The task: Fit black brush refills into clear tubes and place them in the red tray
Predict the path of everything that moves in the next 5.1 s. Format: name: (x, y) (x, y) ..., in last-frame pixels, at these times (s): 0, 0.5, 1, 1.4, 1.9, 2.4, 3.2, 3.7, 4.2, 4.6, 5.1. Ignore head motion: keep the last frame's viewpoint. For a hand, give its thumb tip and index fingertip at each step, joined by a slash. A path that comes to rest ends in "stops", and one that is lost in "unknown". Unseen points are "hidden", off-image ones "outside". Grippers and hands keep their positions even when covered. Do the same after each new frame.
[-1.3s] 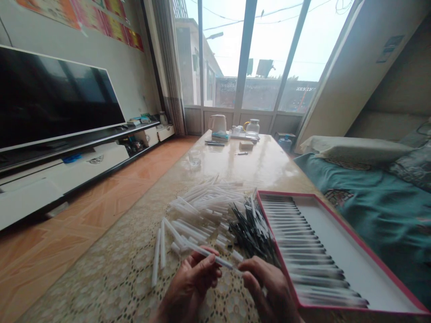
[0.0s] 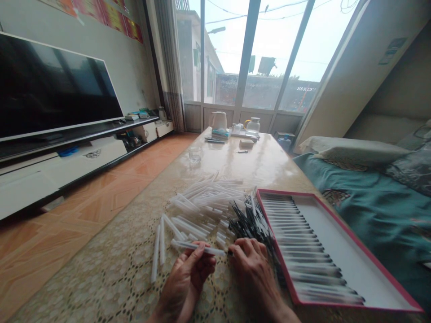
clear plastic tube: (201, 249) (202, 248) (205, 251) (206, 252) (207, 253) (209, 254) (209, 255) (208, 254) (211, 259) (219, 255) (219, 253)
black brush refill: (202, 249) (202, 248) (205, 251) (206, 252) (207, 253) (209, 254) (209, 255) (208, 253) (211, 259) (218, 255) (218, 253)
small black end plug: (230, 252) (234, 254) (233, 255) (233, 257) (235, 259) (237, 261) (237, 263) (236, 262) (240, 268) (245, 266) hidden
left hand: (204, 249)/(203, 245) (206, 248)/(204, 245) (211, 251)/(212, 248) (213, 252)/(215, 250) (214, 254)/(215, 252) (216, 255)/(217, 253) (217, 254)/(218, 254) (218, 255)/(218, 253) (225, 265)/(225, 264) (214, 252)/(213, 251) (222, 257)/(221, 252)
right hand: (236, 252)/(228, 252) (237, 258)/(234, 260) (236, 262)/(234, 259) (234, 261)/(232, 261) (235, 263)/(234, 265) (239, 261)/(237, 277) (239, 263)/(237, 281) (237, 264)/(235, 271) (239, 257)/(236, 281) (244, 253)/(237, 278) (240, 265)/(238, 253)

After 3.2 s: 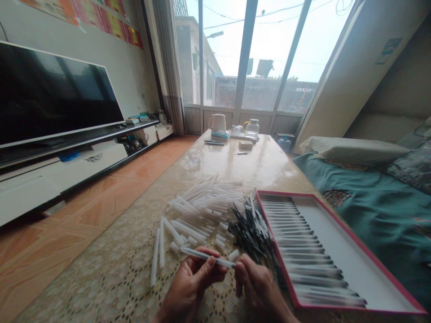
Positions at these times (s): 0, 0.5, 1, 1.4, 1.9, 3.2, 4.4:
clear plastic tube: (208, 257) (207, 256) (210, 262) (218, 257) (218, 256) (231, 258) (227, 268)
black brush refill: (208, 257) (207, 256) (210, 262) (218, 257) (217, 256) (231, 258) (227, 268)
short clear cap: (234, 256) (234, 256) (234, 256) (234, 256) (234, 256) (196, 244) (211, 263)
small black end plug: (236, 266) (235, 265) (239, 271) (245, 269) hidden hidden hidden
left hand: (216, 257)/(217, 257) (217, 258)/(217, 256) (224, 268)/(224, 267) (213, 255)/(212, 254) (221, 260)/(221, 255) (203, 246)/(201, 239) (218, 260)/(214, 265)
right hand: (238, 265)/(237, 285) (236, 267)/(234, 274) (238, 260)/(235, 284) (243, 255)/(237, 281) (240, 268)/(237, 255) (251, 277)/(249, 278) (239, 275)/(241, 280)

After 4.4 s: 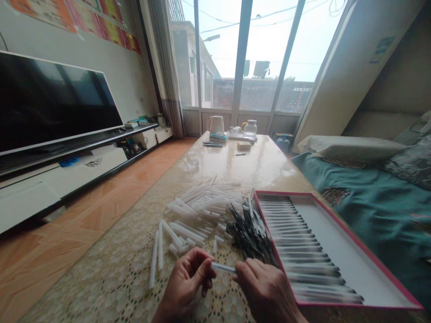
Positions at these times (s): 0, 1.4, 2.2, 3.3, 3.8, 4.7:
clear plastic tube: (225, 268) (301, 256) hidden hidden hidden hidden
clear plastic tube: hidden hidden hidden (189, 247) (202, 258) (208, 263)
black brush refill: (225, 268) (301, 256) hidden hidden hidden hidden
black brush refill: hidden hidden (244, 233) (230, 260) (221, 263) (208, 263)
left hand: (216, 261)/(212, 266) (191, 241)/(189, 235) (186, 242)/(187, 234) (196, 248)/(202, 244) (213, 265)/(223, 263) (213, 266)/(222, 268)
right hand: (236, 275)/(239, 280) (309, 255)/(304, 253) (247, 251)/(244, 255) (247, 271)/(247, 278) (243, 271)/(239, 266) (243, 254)/(239, 253)

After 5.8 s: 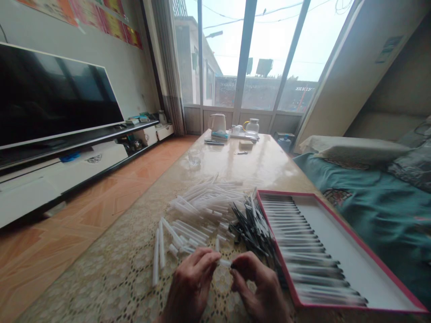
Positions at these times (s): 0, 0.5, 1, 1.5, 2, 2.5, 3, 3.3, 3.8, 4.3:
clear plastic tube: (209, 259) (210, 260) (218, 247) (211, 254) (212, 256) (212, 256) (213, 257) (211, 255) (211, 258) (257, 224)
black brush refill: hidden hidden (218, 247) (211, 254) (212, 256) (212, 256) (213, 257) (211, 255) (211, 258) (257, 224)
small black end plug: (232, 266) (232, 268) (243, 258) (237, 261) (239, 265) (240, 263) (239, 265) (238, 264) (238, 267) hidden
left hand: (215, 265)/(224, 260) (215, 267)/(224, 260) (218, 261)/(213, 259) (215, 254)/(217, 254) (215, 255)/(217, 254) (214, 253)/(217, 253) (214, 256)/(218, 254) (213, 254)/(216, 253) (220, 261)/(222, 258) (214, 250)/(218, 250)
right hand: (232, 272)/(233, 274) (233, 266)/(233, 280) (240, 260)/(237, 266) (238, 265)/(237, 276) (240, 265)/(239, 289) (239, 266)/(237, 274) (239, 267)/(238, 280) (240, 266)/(239, 277) (237, 269)/(233, 269) (284, 234)/(272, 229)

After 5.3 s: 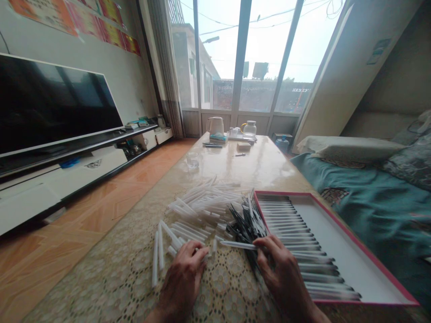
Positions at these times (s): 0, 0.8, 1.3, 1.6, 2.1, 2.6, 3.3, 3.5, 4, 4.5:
clear plastic tube: (239, 245) (239, 250) (235, 256) (230, 257) (228, 267) (232, 272) (297, 246) hidden hidden hidden
black brush refill: (239, 245) (239, 250) (235, 256) (230, 257) (228, 267) (232, 272) (297, 246) hidden hidden hidden
short clear cap: hidden hidden (208, 257) (209, 259) (214, 265) (220, 271) hidden hidden hidden hidden
left hand: (201, 261)/(214, 254) (201, 259)/(205, 260) (213, 259)/(215, 259) (215, 262)/(219, 261) (220, 264)/(222, 269) (224, 271)/(227, 274) (213, 249)/(214, 246) (203, 244)/(202, 240) (192, 250)/(202, 245) (170, 247)/(181, 229)
right hand: (262, 252)/(254, 251) (261, 254)/(255, 255) (260, 259)/(253, 260) (256, 259)/(249, 260) (242, 273)/(239, 276) (243, 278)/(240, 284) (304, 246)/(297, 245) (285, 238)/(277, 235) (250, 256)/(234, 246) (254, 250)/(245, 246)

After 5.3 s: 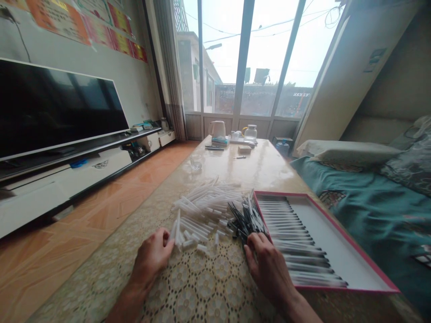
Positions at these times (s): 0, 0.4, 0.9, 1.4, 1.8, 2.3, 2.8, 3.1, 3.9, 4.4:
clear plastic tube: (170, 237) (204, 247) (195, 243) (195, 242) (199, 244) (205, 243) (204, 244) (206, 245) stops
black brush refill: (245, 236) (244, 242) (235, 243) (235, 252) (234, 253) (206, 245) (203, 246) (205, 247) stops
small black end plug: hidden hidden hidden hidden hidden (233, 234) (233, 233) (234, 249) stops
left hand: (172, 237)/(171, 241) (205, 243)/(202, 243) (194, 241)/(196, 241) (194, 240)/(195, 241) (200, 242)/(199, 244) (203, 246)/(204, 243) (204, 247)/(202, 244) (208, 247)/(206, 244) (211, 245)/(208, 245) (211, 244)/(210, 244)
right hand: (250, 246)/(248, 252) (250, 252)/(249, 259) (240, 245)/(243, 255) (240, 254)/(242, 265) (238, 254)/(242, 265) (238, 234)/(237, 240) (238, 238)/(234, 241) (233, 250)/(236, 253) (232, 252)/(234, 254) (236, 255)/(235, 255)

